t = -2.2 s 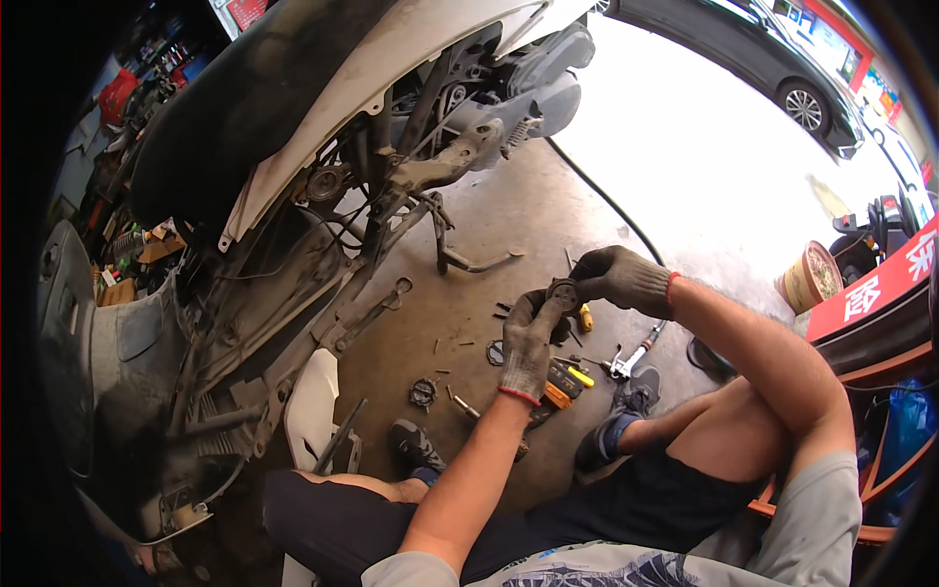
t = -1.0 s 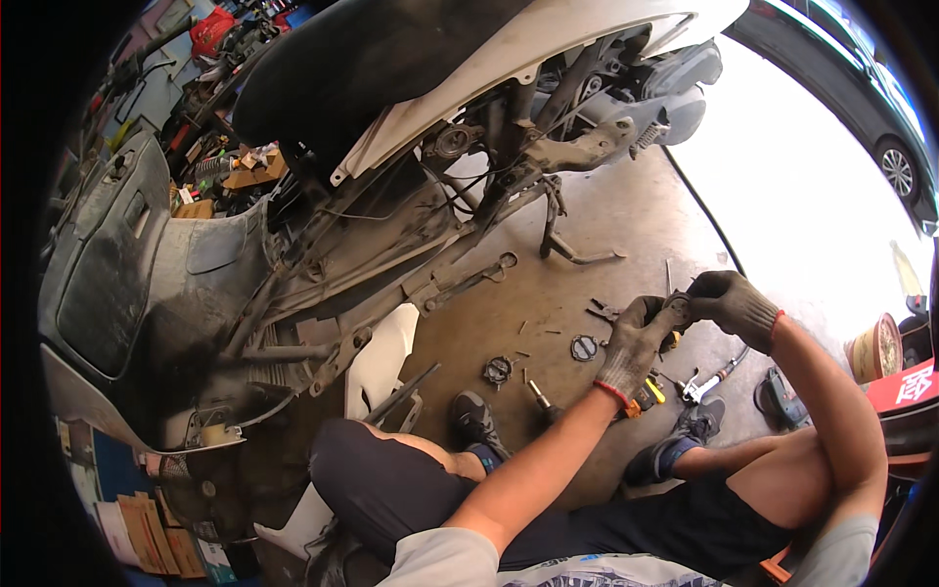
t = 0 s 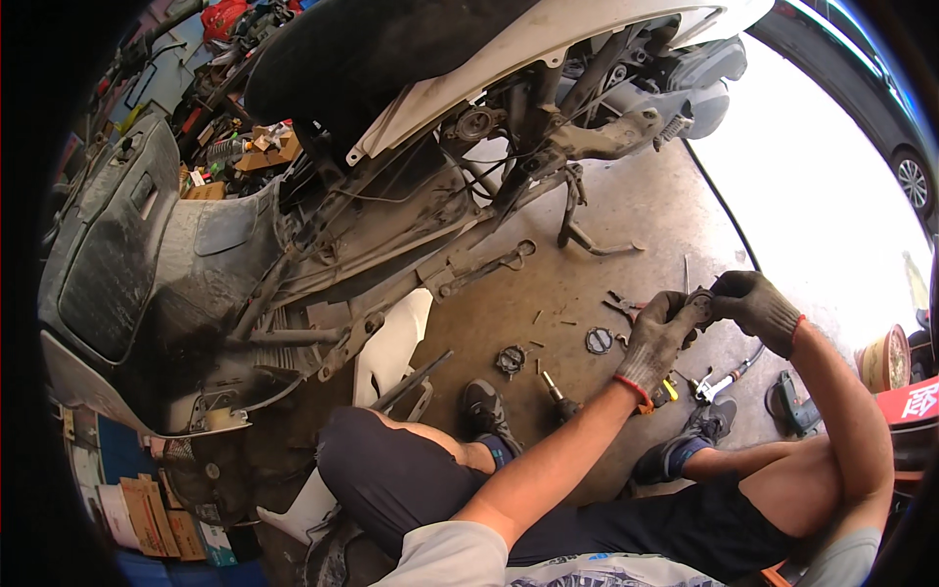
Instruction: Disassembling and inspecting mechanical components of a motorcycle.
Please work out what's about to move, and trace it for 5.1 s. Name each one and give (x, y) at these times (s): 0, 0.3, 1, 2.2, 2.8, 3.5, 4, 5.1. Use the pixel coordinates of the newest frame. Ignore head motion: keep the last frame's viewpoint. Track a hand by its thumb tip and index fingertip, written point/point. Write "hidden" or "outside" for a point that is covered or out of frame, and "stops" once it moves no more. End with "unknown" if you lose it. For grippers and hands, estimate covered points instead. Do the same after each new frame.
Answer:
round metal cap assembly with black rim: (701, 305) (700, 305) (700, 307) (701, 305) (703, 305) (677, 304) (675, 298) (694, 296)
left hand: (702, 302)/(696, 307) (702, 304)/(695, 308) (700, 304)/(696, 307) (701, 302)/(696, 307) (707, 304)/(700, 307) (677, 304)/(666, 295) (664, 306)/(668, 290) (682, 293)/(689, 294)

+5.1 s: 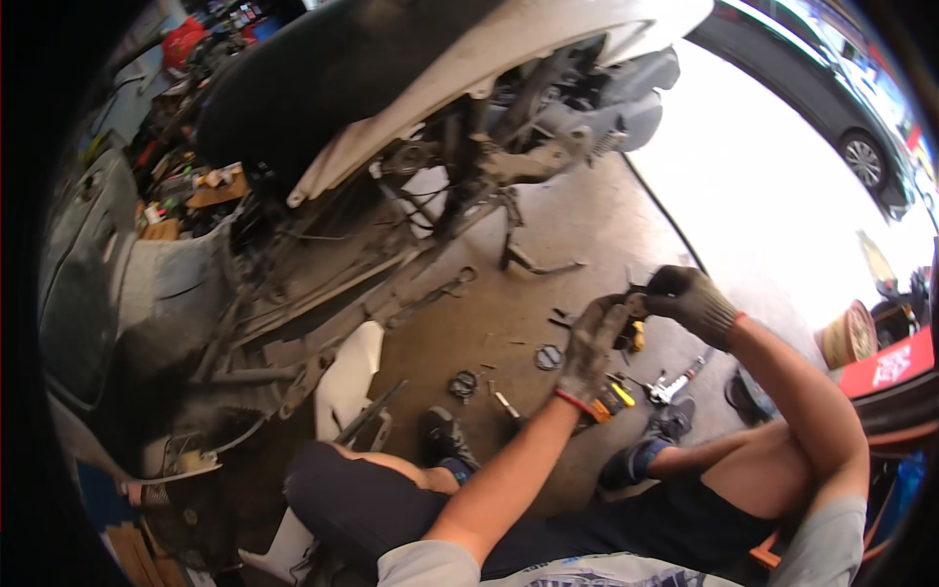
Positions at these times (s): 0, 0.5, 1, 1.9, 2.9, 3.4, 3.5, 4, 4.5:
round metal cap assembly with black rim: (635, 304) (632, 311) (617, 308) (615, 311) (619, 313) (615, 338) (609, 344) (614, 360) (607, 368)
thin flat metal blade: hidden hidden hidden (647, 288) (674, 264) hidden hidden hidden (636, 356)
left hand: (622, 303)/(631, 302) (639, 311)/(631, 314) (622, 309)/(612, 311) (619, 311)/(611, 305) (624, 312)/(618, 311) (622, 339)/(618, 333) (614, 345)/(611, 340) (615, 355)/(619, 356) (607, 367)/(609, 367)
right hand: (647, 304)/(649, 301) (647, 314)/(642, 305) (652, 301)/(648, 304) (651, 299)/(645, 307) (680, 277)/(670, 261) (710, 298)/(698, 285) (693, 310)/(682, 301) (650, 355)/(624, 347) (627, 358)/(616, 363)

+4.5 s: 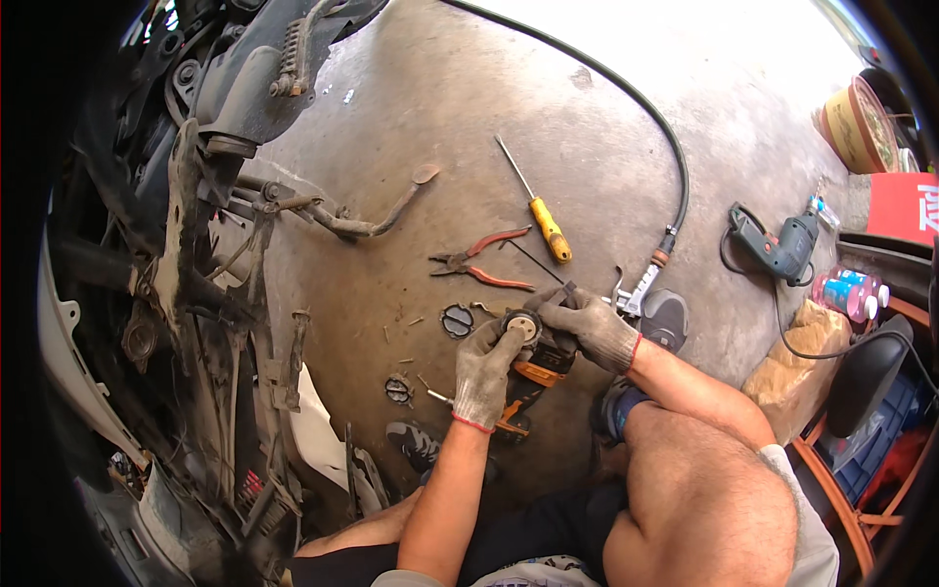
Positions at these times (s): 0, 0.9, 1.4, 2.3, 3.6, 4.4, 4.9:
round metal cap assembly with black rim: (521, 329) (524, 328) (524, 326) (525, 331) (540, 338) (541, 341) (533, 334)
thin flat metal blade: (555, 298) (560, 297) (572, 289) (570, 291) (571, 295) (567, 302) (572, 292)
left hand: (519, 332)/(526, 322) (524, 329)/(524, 321) (525, 327)/(524, 320) (527, 334)/(533, 319) (542, 344)/(546, 325) (547, 343)/(550, 324) (539, 333)/(533, 327)
right hand: (539, 312)/(528, 322) (577, 274)/(567, 284) (574, 285)/(555, 284) (555, 290)/(540, 292) (556, 297)/(543, 298) (548, 309)/(537, 310) (557, 295)/(548, 292)

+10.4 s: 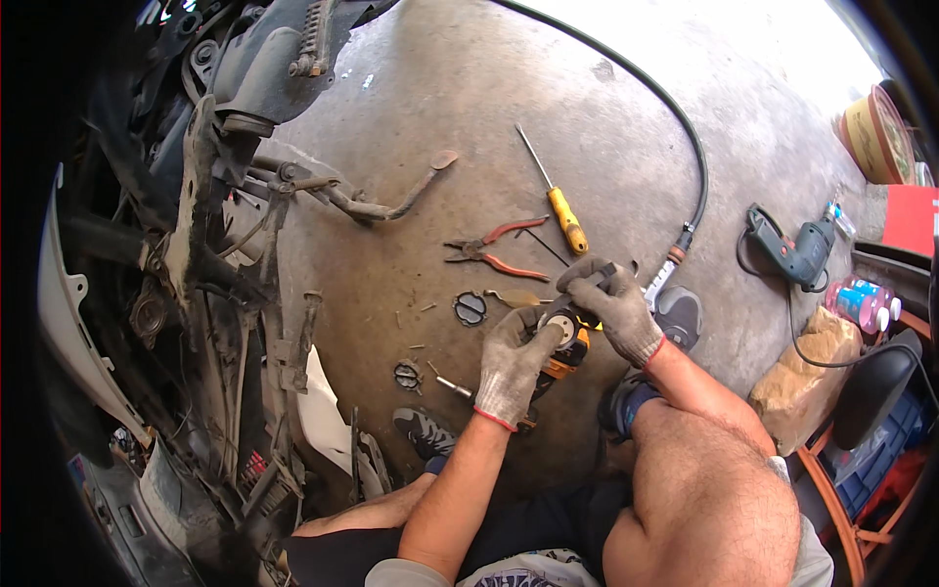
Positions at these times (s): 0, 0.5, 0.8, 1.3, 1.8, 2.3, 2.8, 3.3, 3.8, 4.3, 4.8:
left hand: (560, 325)/(556, 317) (566, 327)/(559, 316) (567, 326)/(555, 317) (555, 323)/(545, 315) (542, 321)/(542, 312) (554, 322)/(551, 314) stops
right hand: (574, 284)/(566, 283) (571, 292)/(564, 292) (568, 298)/(562, 295) (571, 290)/(561, 288) (573, 288)/(566, 284) (570, 289)/(563, 286) (570, 288)/(563, 286) (570, 291)/(563, 287) (570, 291)/(564, 286) (568, 296)/(563, 288) (563, 302)/(562, 294)

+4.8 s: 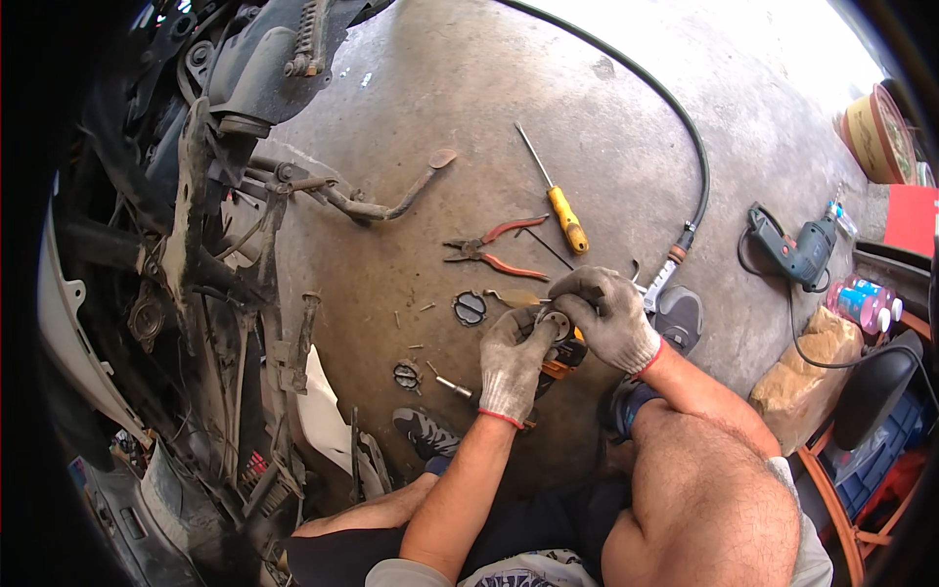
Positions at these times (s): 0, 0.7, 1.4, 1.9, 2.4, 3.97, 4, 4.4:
thin flat metal blade: (581, 299) (581, 297) (593, 283) (589, 287) (581, 291) (577, 290) (577, 290) (587, 289)
right hand: (562, 303)/(561, 295) (566, 293)/(564, 287) (577, 280)/(574, 278) (576, 285)/(571, 282) (566, 295)/(560, 291) (564, 297)/(559, 295) (561, 298)/(558, 296) (572, 292)/(566, 291)

